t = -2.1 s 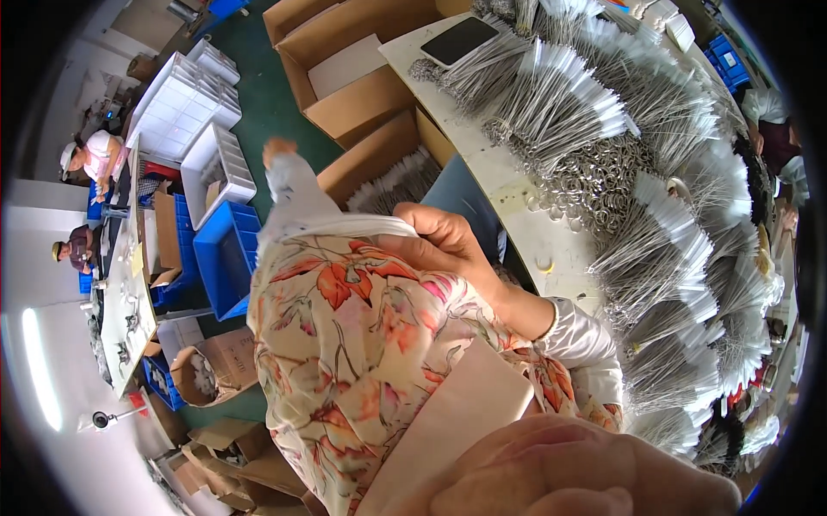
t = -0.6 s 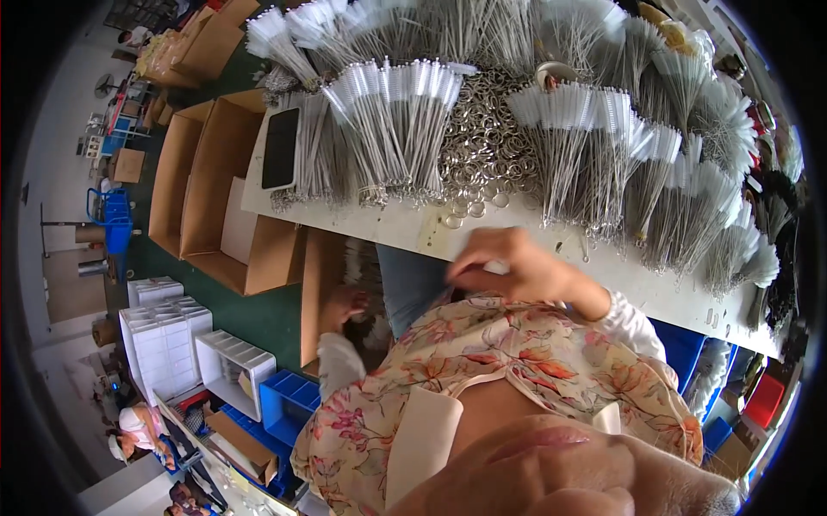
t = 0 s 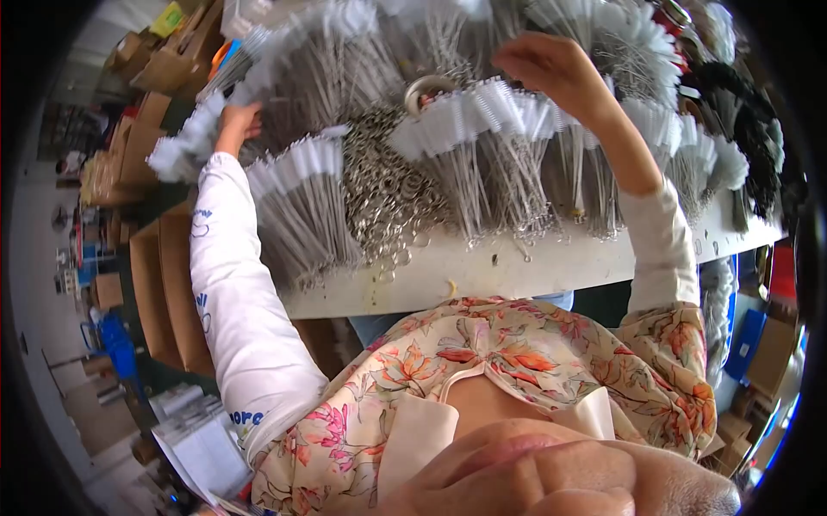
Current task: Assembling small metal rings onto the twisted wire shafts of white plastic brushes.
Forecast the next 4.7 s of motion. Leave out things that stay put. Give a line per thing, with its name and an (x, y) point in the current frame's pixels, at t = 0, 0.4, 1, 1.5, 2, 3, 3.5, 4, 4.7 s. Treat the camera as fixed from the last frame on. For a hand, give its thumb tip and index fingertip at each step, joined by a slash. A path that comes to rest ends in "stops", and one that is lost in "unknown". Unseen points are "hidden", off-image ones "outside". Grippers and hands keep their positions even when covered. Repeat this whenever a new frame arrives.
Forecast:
bunch of white wire brushes: hidden (218, 80) (271, 33) (388, 158) (329, 213) (379, 206) (373, 153) (398, 193) (406, 197)
left hand: (253, 107)/(252, 114) (235, 100)/(234, 104) (300, 22)/(312, 23) (372, 182)/(399, 184) (345, 244)/(371, 241) (389, 244)/(408, 244) (408, 191)/(424, 182) (397, 221)/(421, 222) (406, 239)/(424, 237)
right hand: (502, 62)/(495, 61) (437, 10)/(445, 16) outside outside (650, 18)/(644, 14) outside (457, 97)/(447, 112) (413, 193)/(395, 200) (404, 192)/(408, 205)

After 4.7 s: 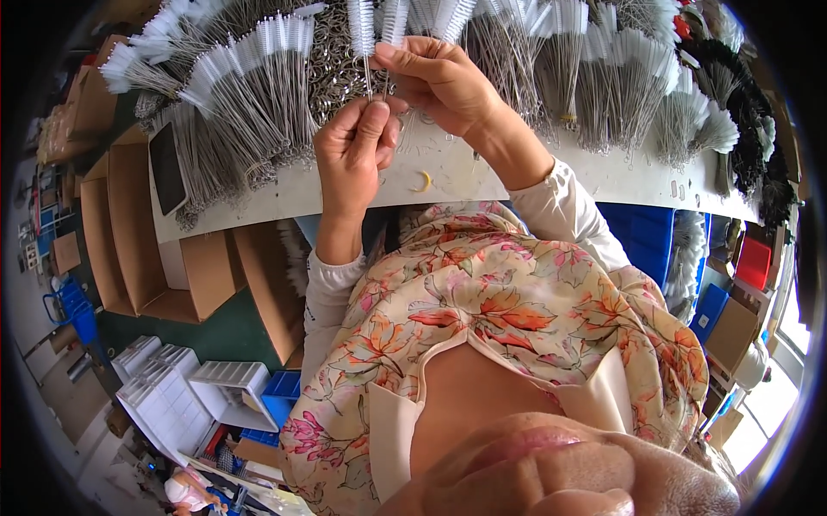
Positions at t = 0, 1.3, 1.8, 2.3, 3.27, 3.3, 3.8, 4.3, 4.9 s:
bunch of white wire brushes: (385, 58) (468, 150) (501, 229) (538, 169) (500, 134) (502, 132) (444, 154) (422, 154) (490, 154)
small metal ring: hidden hidden hidden (391, 118) (397, 140) (397, 141) (384, 146) (386, 138) (394, 156)
left hand: (380, 106)/(400, 109) (412, 205)/(333, 79) (456, 241)/(439, 219) (391, 126)/(390, 128) (384, 136)/(391, 117) (383, 139)/(392, 119) (384, 153)/(377, 122) (379, 144)/(371, 115) (290, 128)/(289, 110)
right hand: (383, 50)/(386, 68) (400, 160)/(391, 162) (447, 220)/(445, 236) (473, 157)/(469, 155) (417, 167)/(413, 156) (418, 168)/(414, 157) (417, 151)/(408, 145) (399, 135)/(397, 143) (417, 164)/(412, 158)

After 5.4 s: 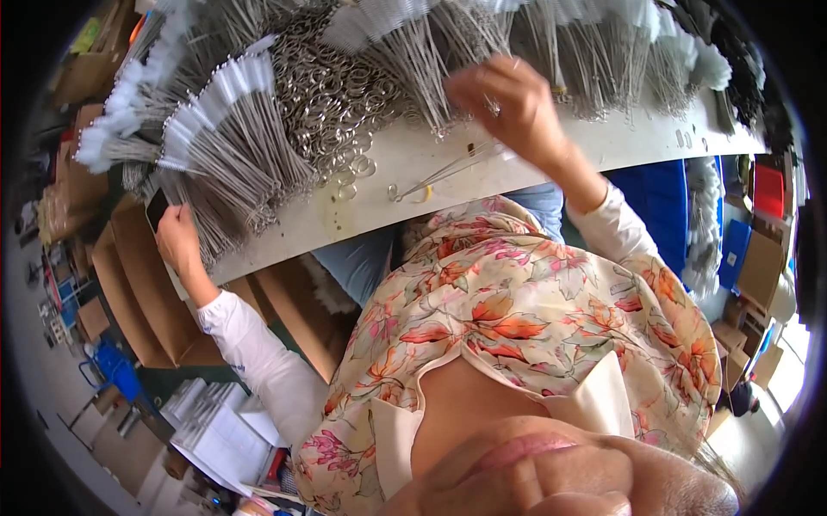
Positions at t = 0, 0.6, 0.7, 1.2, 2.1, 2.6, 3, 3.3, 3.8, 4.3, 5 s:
bunch of white wire brushes: (459, 165) (459, 165) (459, 165) (459, 165) (459, 165) (459, 165) (459, 165) (459, 165) (459, 165) (478, 164) (506, 163)
small metal ring: (393, 192) (393, 192) (393, 192) (393, 192) (393, 192) (393, 192) (393, 192) (393, 192) (393, 192) (389, 184) (382, 172)
bunch of white wire brushes: hidden hidden (139, 188) (216, 118) (209, 131) (187, 82) (336, 38) (340, 200) (439, 140) (522, 224) (493, 150)
left hand: (187, 204)/(182, 211) (171, 204)/(170, 208) (150, 203)/(148, 203) (224, 134)/(210, 138) (218, 146)/(210, 152) (190, 111)/(197, 100) (342, 81)/(354, 69) (355, 126)/(344, 120) (465, 229)/(396, 63) (483, 233)/(478, 216) (381, 173)/(378, 179)
right hand: (460, 95)/(456, 88) outside outside (598, 33)/(599, 28) (676, 45)/(676, 44) unknown

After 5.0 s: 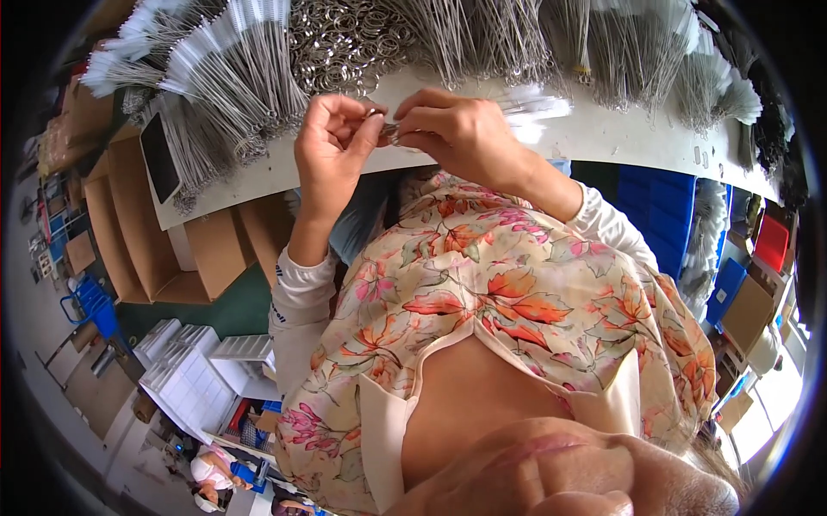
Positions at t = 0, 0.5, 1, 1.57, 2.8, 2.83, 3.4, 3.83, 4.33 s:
bunch of white wire brushes: (510, 132) (457, 143) (418, 112) (415, 113) (397, 103) (394, 101) (381, 119) (316, 117) (275, 222)
small metal ring: (376, 115) (373, 108) (366, 70) (372, 69) (357, 44) (352, 42) (317, 49) (232, 106) hidden
bunch of white wire brushes: (498, 111) (460, 135) (413, 102) (411, 101) (404, 99) (400, 97) (382, 121) (299, 136) (267, 232)
left hand: (375, 117)/(371, 123) (364, 109)/(373, 85) (361, 85)/(354, 37) (356, 77)/(368, 36) (329, 38)/(354, 26) (315, 33)/(351, 23) (280, 46)/(316, 36) (206, 83)/(225, 63) (282, 183)/(284, 183)
right hand: (415, 137)/(414, 128) (409, 121)/(406, 124) (387, 64)/(381, 71) (397, 77)/(390, 82) (400, 56)/(384, 60) (397, 58)/(380, 62) (371, 68)/(362, 64) (337, 93)/(334, 75) (379, 115)/(373, 107)

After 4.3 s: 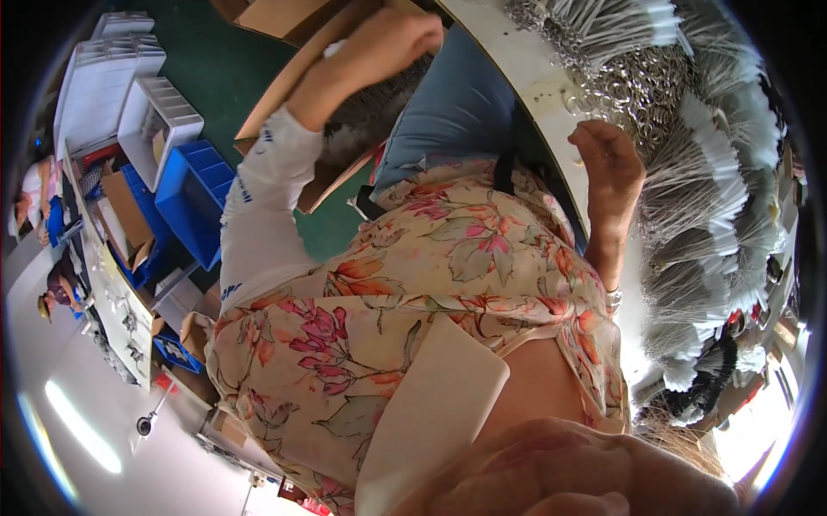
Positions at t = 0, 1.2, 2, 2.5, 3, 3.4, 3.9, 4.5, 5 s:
bunch of white wire brushes: hidden hidden hidden hidden hidden hidden outside (741, 141) (630, 241)
right hand: (577, 136)/(582, 127) (732, 229)/(739, 223) (755, 104)/(753, 108) (767, 300)/(761, 306) (789, 293)/(781, 294) (767, 184)/(764, 183) (787, 206)/(788, 203) (769, 216)/(764, 174) (663, 273)/(655, 265)

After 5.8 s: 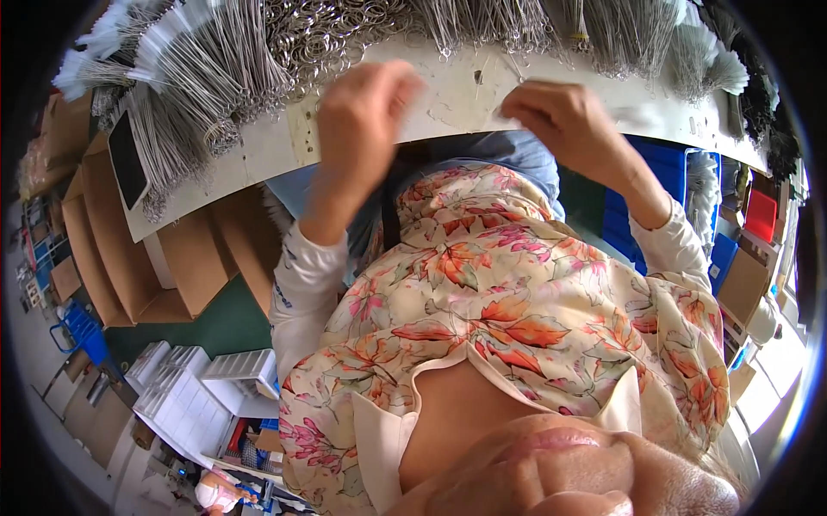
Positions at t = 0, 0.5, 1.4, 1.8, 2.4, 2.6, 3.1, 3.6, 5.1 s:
bunch of white wire brushes: (588, 114) (533, 91) (537, 74) (436, 80) (431, 81) (467, 81) (416, 94) (425, 99) (491, 89)
small metal ring: hidden (360, 48) (384, 89) (364, 73) (371, 88) (367, 94) (375, 87) (376, 83) (358, 82)
left hand: (421, 91)/(406, 84) (359, 49)/(356, 51) (370, 91)/(375, 61) (357, 87)/(346, 47) (366, 102)/(360, 64) (359, 107)/(354, 65) (366, 101)/(365, 60) (376, 97)/(374, 62) (340, 77)/(336, 54)
right hand: (512, 116)/(510, 115) (478, 68)/(471, 64) (422, 124)/(411, 113) (398, 63)/(388, 80) (394, 83)/(381, 78) (392, 96)/(387, 85) (392, 82)/(384, 87) (405, 101)/(399, 104) (401, 94)/(399, 85)

